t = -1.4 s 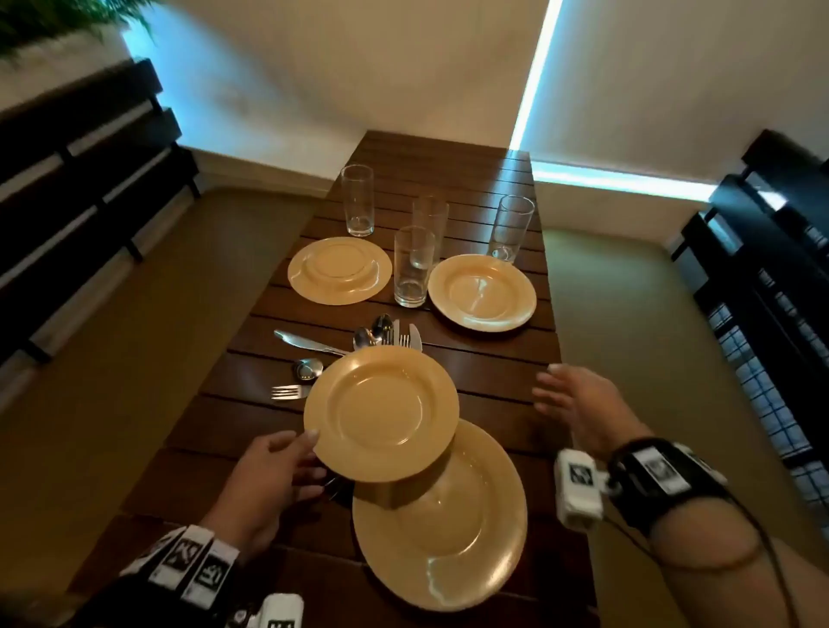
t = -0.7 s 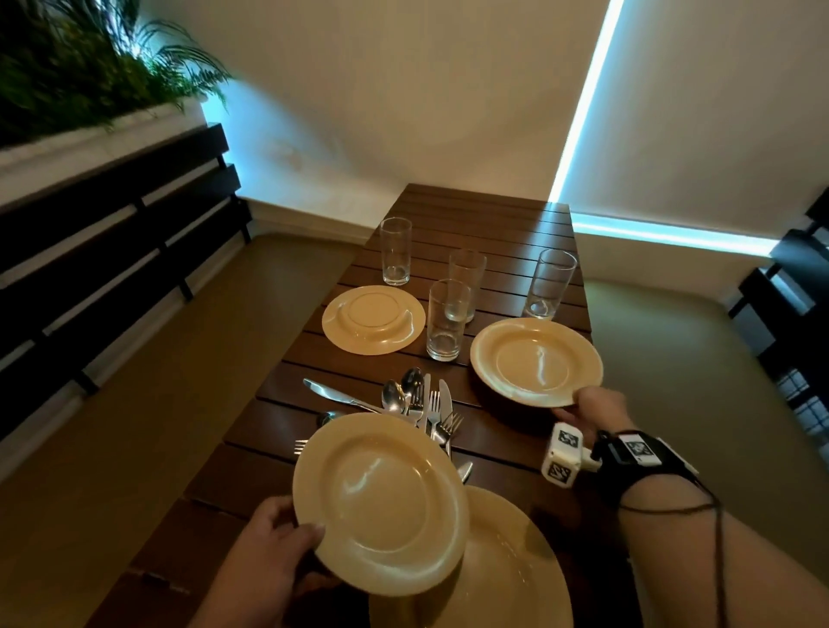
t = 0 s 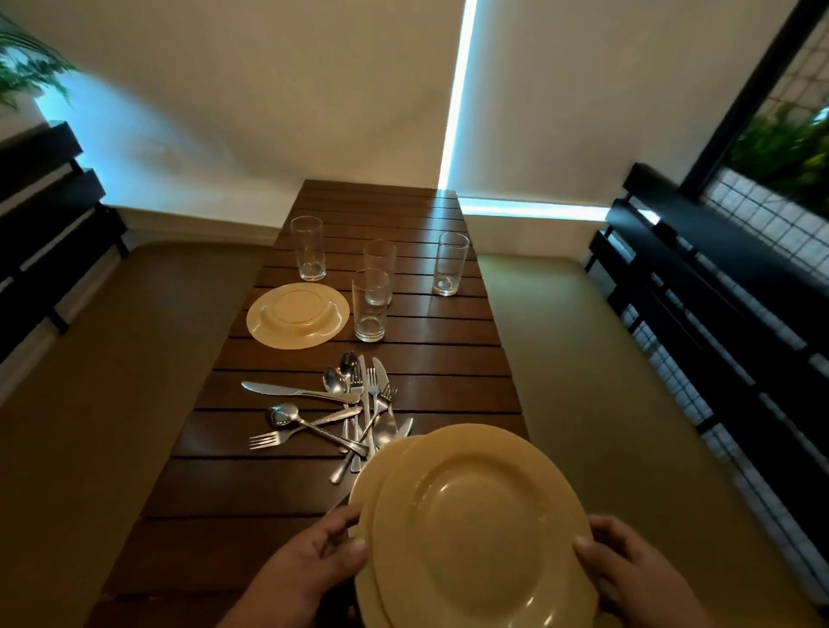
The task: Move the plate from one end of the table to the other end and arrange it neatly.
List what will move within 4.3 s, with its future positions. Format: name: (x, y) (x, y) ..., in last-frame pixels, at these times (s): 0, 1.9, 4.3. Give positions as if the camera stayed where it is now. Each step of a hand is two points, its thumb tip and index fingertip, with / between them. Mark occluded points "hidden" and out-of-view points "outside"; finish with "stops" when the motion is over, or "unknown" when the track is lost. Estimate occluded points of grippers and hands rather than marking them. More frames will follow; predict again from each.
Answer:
yellow plate: (482, 533) hidden (509, 514)
yellow plate: (298, 315) (298, 315) (446, 471)

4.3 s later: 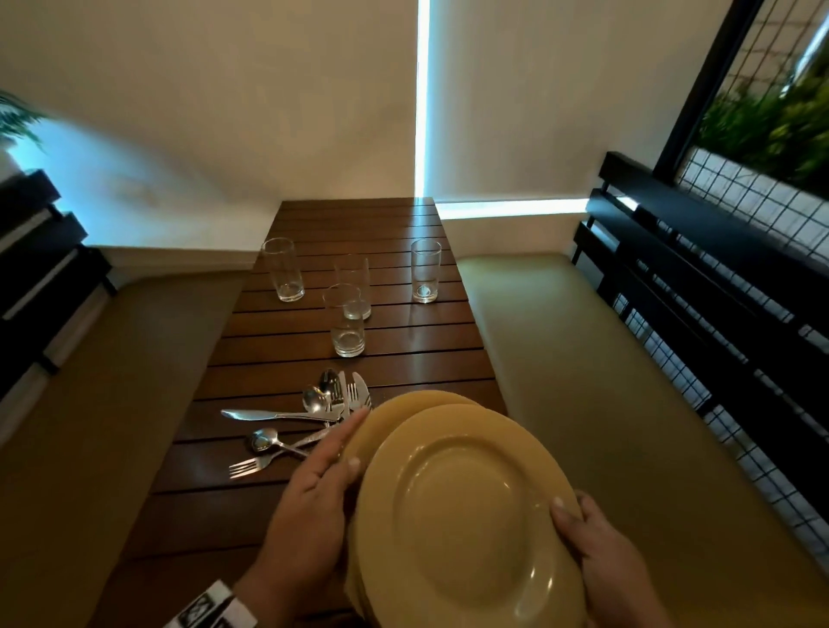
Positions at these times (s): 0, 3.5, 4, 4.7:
yellow plate: (469, 524) hidden (249, 363) (249, 363)

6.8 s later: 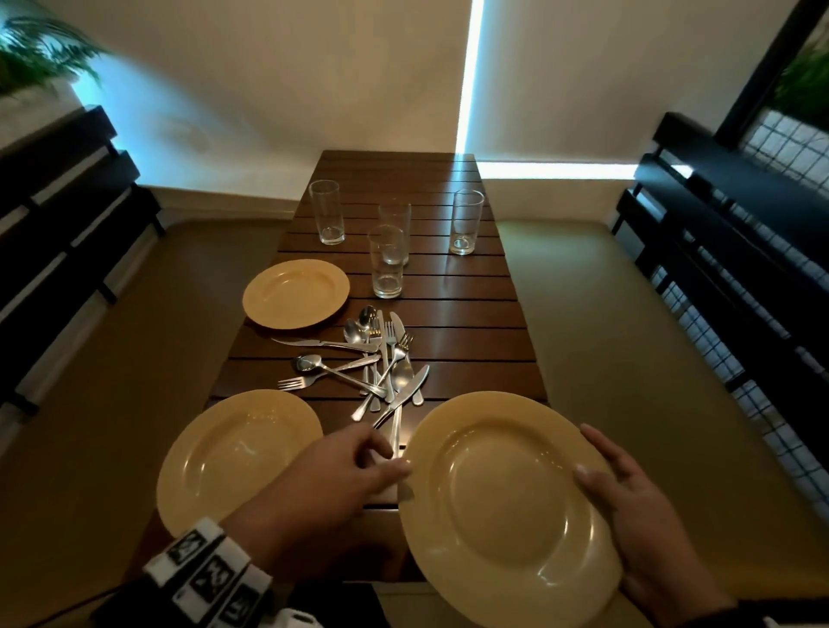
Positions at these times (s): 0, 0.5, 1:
yellow plate: (509, 508) (543, 510) (509, 473)
yellow plate: hidden (628, 579) outside
left hand: (408, 463)/(393, 461) (471, 451)/(463, 455) (450, 445)/(450, 454)
right hand: (575, 474)/(575, 427) (719, 525)/(710, 497) outside

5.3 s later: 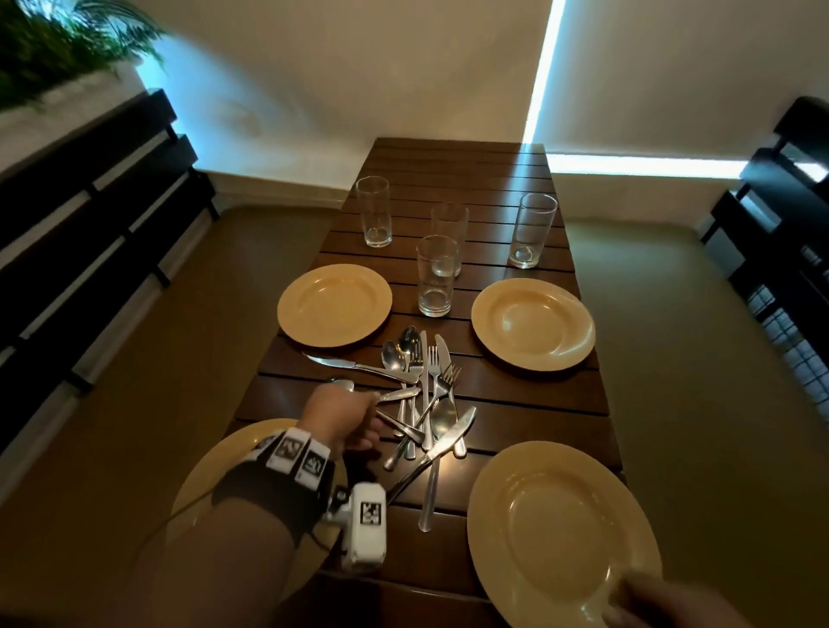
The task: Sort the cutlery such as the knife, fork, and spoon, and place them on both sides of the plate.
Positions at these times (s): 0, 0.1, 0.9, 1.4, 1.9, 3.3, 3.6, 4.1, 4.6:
bunch of metal cutlery: (417, 414) (417, 414) (392, 421) (408, 389) (457, 413) (520, 478) (500, 469) (468, 446) (498, 450)

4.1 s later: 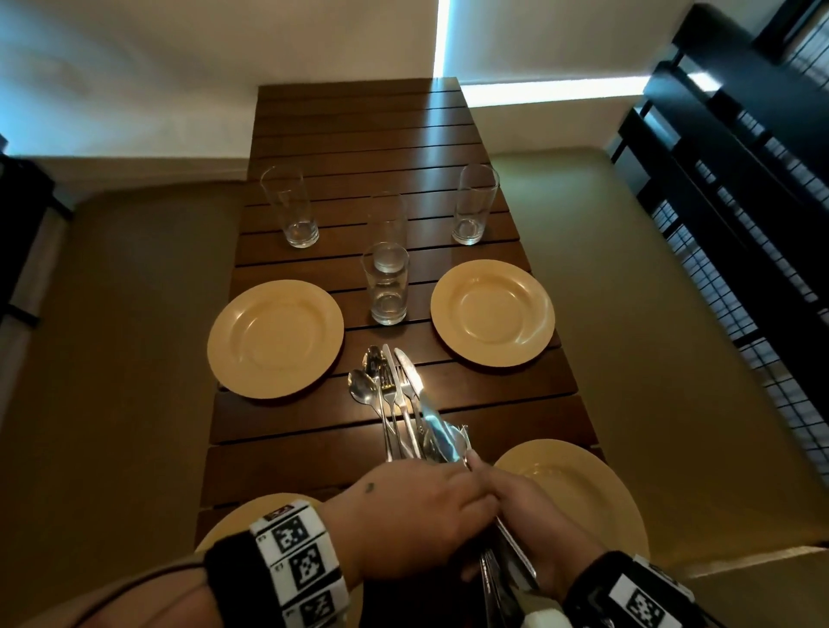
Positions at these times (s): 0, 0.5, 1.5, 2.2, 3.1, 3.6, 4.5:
bunch of metal cutlery: (482, 505) (507, 493) (538, 498) (509, 487) (487, 466) (519, 474) (543, 476)
metal spoon: (377, 412) (377, 412) (377, 412) (377, 412) (377, 412) (377, 412) (378, 433)
left hand: (469, 532)/(494, 509) (437, 465)/(448, 458) (449, 489)/(431, 485) (452, 464)/(445, 487) (489, 477)/(494, 473) (412, 412)/(411, 414) (379, 411)/(377, 424)
right hand: (462, 452)/(427, 493) (488, 458)/(485, 475) (518, 471)/(511, 469) (504, 445)/(480, 472) (481, 436)/(445, 453) (480, 456)/(489, 486) (513, 444)/(518, 482)

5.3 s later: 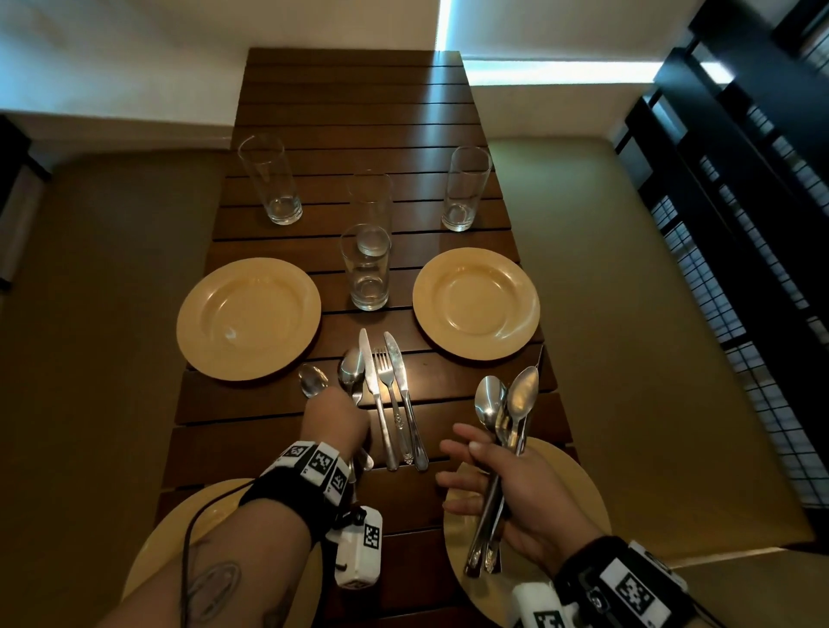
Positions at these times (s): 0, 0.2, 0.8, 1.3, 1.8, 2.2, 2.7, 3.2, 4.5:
bunch of metal cutlery: (500, 466) (496, 467) (475, 465) (468, 459) (506, 465) (550, 363) (516, 336) (511, 371) (511, 466)
left hand: (352, 420)/(353, 425) (349, 416)/(350, 421) (425, 422)/(430, 428) (450, 444)/(440, 438) (399, 407)/(396, 416) (461, 403)/(495, 448) (470, 365)/(503, 358) (465, 400)/(491, 432) (391, 395)/(382, 410)
right hand: (472, 443)/(454, 431) (469, 443)/(450, 431) (450, 433)/(429, 432) (454, 428)/(422, 436) (478, 426)/(493, 463) (500, 362)/(508, 397) (461, 364)/(469, 338) (478, 332)/(484, 345) (502, 402)/(501, 422)

